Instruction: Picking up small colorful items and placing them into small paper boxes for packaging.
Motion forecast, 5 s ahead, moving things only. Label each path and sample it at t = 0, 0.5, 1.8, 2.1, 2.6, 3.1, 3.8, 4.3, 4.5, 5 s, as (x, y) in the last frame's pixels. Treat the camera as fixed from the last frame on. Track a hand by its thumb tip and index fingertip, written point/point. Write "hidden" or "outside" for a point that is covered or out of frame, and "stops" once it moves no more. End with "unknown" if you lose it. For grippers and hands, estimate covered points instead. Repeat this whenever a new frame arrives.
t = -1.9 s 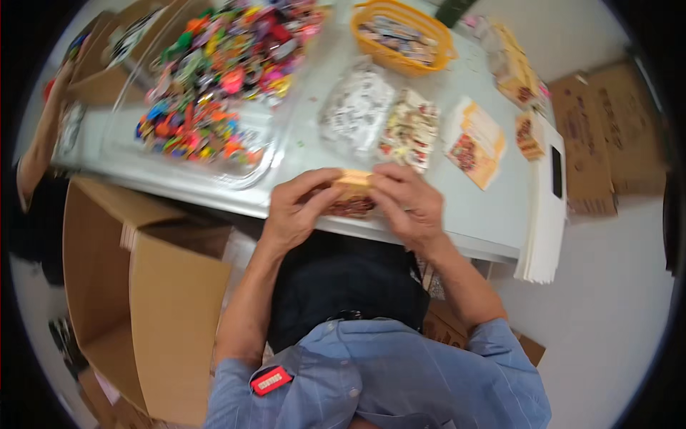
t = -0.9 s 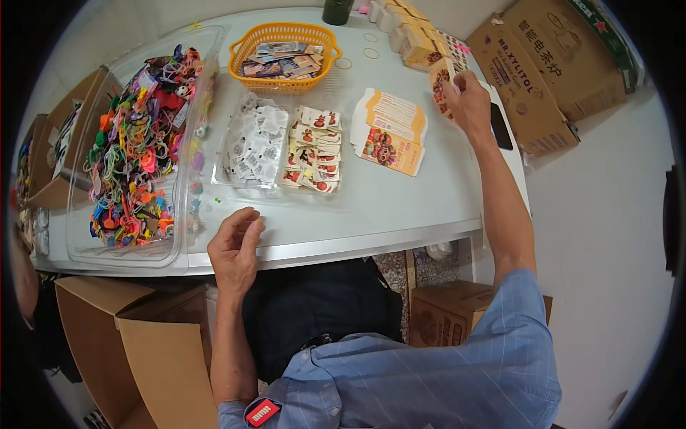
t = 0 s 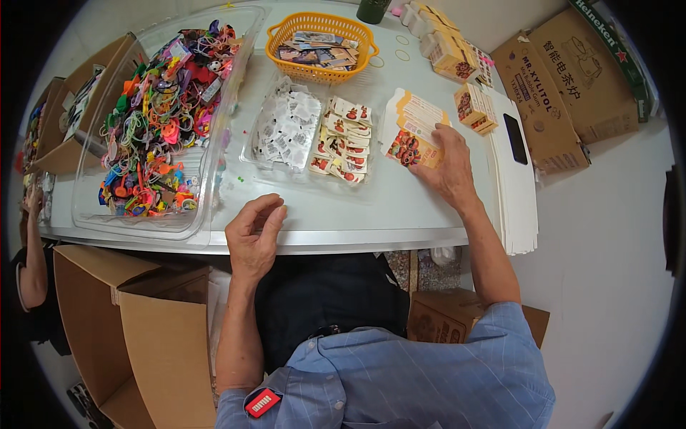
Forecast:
small orange printed paper box: (416, 134) (392, 194) (302, 223) (303, 223) (303, 226) (305, 225) (295, 259) (303, 224) (298, 220) (301, 210)
left hand: (281, 211)/(277, 198) (336, 280)/(287, 182) (293, 225)/(288, 201) (290, 220)/(288, 201) (293, 219)/(295, 201) (294, 223)/(297, 208) (272, 235)/(278, 215) (295, 238)/(285, 222) (287, 236)/(275, 217) (287, 232)/(275, 209)
right hand: (417, 166)/(436, 134) (415, 197)/(413, 188) (317, 219)/(317, 196) (318, 222)/(319, 197) (321, 216)/(315, 202) (326, 221)/(317, 209) (322, 270)/(319, 275) (318, 217)/(320, 200) (329, 211)/(329, 206) (338, 40)/(338, 25)

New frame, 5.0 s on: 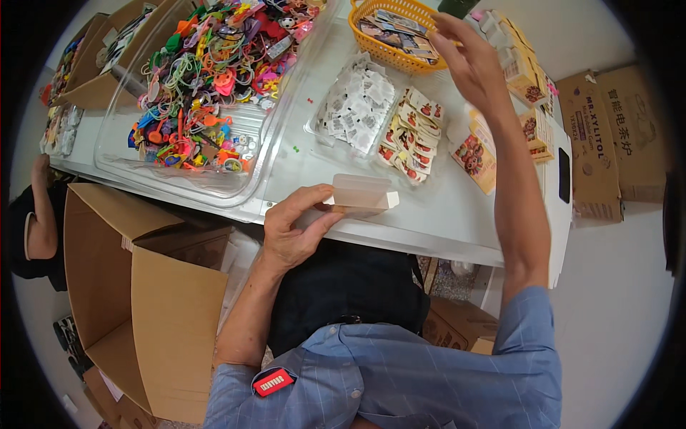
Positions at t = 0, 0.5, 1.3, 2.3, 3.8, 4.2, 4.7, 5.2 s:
blue-gray picture card: hidden hidden (455, 25) (369, 166) (360, 181) stops
left hand: (336, 216)/(331, 190) (341, 221)/(336, 190) (339, 214)/(330, 179) (343, 211)/(336, 172) stops
right hand: (435, 33)/(436, 17) (400, 15)/(415, 20) (490, 42)/(484, 34) (402, 162)/(395, 147) (406, 173)/(403, 166) (415, 117)/(412, 106) (386, 96)/(395, 96) (408, 127)/(405, 124)

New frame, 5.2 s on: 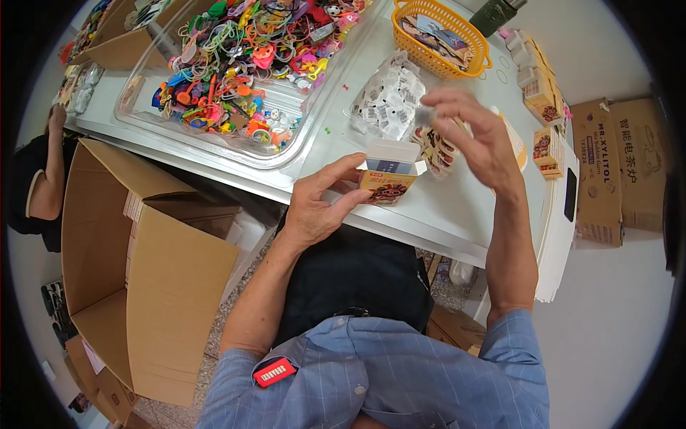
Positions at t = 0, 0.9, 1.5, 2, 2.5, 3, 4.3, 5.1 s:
small orange printed paper box: (388, 182) (387, 185) (369, 182) (356, 179) (367, 176) (363, 176) (387, 178) (389, 178)
blue-gray picture card: (389, 166) (387, 172) (401, 171) (397, 169) (391, 170) (400, 170) (400, 186) hidden
small greenish toy: hidden hidden hidden (261, 94) (394, 163) hidden hidden hidden
left hand: (365, 196)/(362, 155) (360, 196)/(358, 157) (369, 195)/(369, 160) (369, 194)/(368, 159) (368, 196)/(365, 161) (368, 194)/(366, 160) (365, 198)/(379, 172) (369, 180)/(374, 157)
right hand: (440, 122)/(436, 120) (422, 173)/(413, 167) (267, 129)/(260, 120) (265, 92)/(265, 88) (414, 162)/(405, 150) (273, 104)/(260, 96) (434, 185)/(428, 175) (410, 193)/(410, 175)

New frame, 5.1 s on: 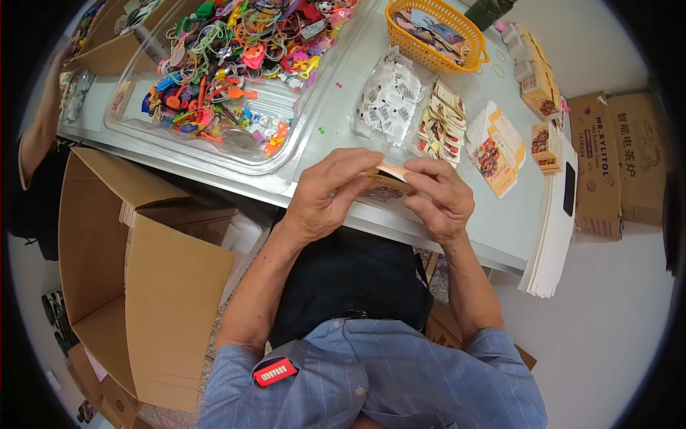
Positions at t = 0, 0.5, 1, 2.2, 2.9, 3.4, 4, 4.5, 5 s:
small orange printed paper box: (386, 184) (386, 197) (381, 201) (546, 131) (540, 136) stops
small orange printed paper box: (496, 149) (496, 149) (496, 149) (496, 149) (499, 149) (448, 227) (375, 194) (383, 203) (390, 205)
left hand: (365, 181)/(370, 157) (368, 192)/(373, 176) (371, 180)/(379, 167) (348, 166)/(344, 152) (348, 170)/(345, 160) (417, 295)/(407, 154) (360, 186)/(328, 153) (359, 196)/(365, 174) (368, 194)/(374, 172)
right hand: (408, 193)/(408, 175) (401, 196)/(404, 180) (406, 188)/(402, 183) (547, 125)/(556, 123) (490, 166)/(512, 144) (460, 211)/(458, 189) (386, 199)/(380, 184) (393, 197)/(404, 175) (400, 201)/(409, 184)

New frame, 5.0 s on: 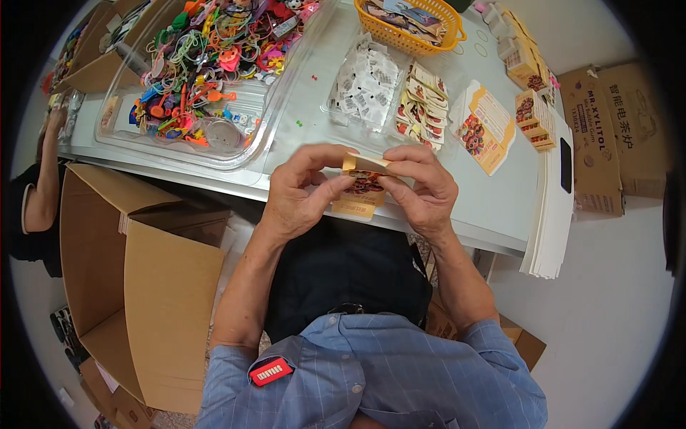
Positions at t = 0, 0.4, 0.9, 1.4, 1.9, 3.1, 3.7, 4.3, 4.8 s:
small orange printed paper box: (361, 186) (362, 188) (362, 189) (362, 188) (361, 191) (363, 170) (369, 170) stops
brown-gray picture card: hidden hidden hidden hidden hidden hidden (439, 1) (422, 95) (387, 121)
left hand: (348, 181)/(351, 157) (352, 180)/(354, 157) (351, 169)/(359, 154) (351, 168)/(358, 153) (349, 179)/(357, 164) (343, 191)/(330, 155) (349, 192)/(335, 152) (350, 190)/(337, 148) (350, 190)/(338, 145)
right hand: (382, 185)/(388, 167) (380, 188)/(380, 167) (383, 182)/(379, 165) (386, 173)/(384, 162) (384, 188)/(382, 172) (412, 1)/(418, 2) outside (451, 82)/(444, 75) (399, 110)/(402, 96)

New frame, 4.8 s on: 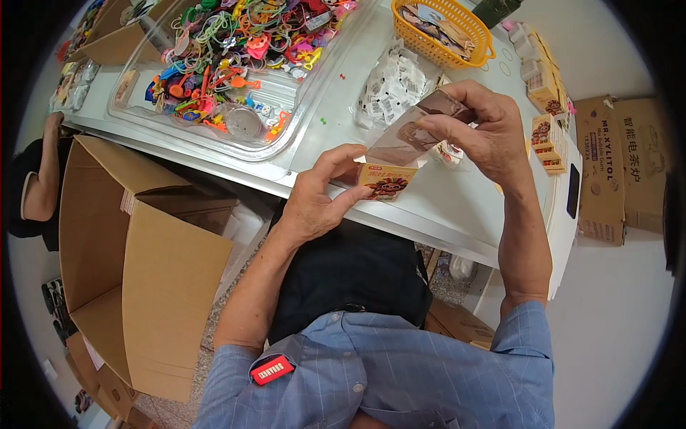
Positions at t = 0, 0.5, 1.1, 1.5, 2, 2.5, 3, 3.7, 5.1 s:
brown-gray picture card: (416, 131) (400, 140) (389, 157) (391, 157) (393, 169) (392, 167) (391, 158) (393, 156) (388, 162)
blue-purple picture card: hidden hidden (433, 52) (395, 68) stops
small white sachet: hidden hidden hidden hidden hidden (402, 102) (413, 141) hidden hidden
right hand: (429, 122)/(432, 108) (414, 128)/(412, 107) (424, 27)/(429, 21) (407, 23)/(418, 17) (407, 118)/(394, 100) (411, 101)/(416, 97) (427, 140)/(431, 129) (471, 108)/(472, 103) (419, 150)/(419, 139)

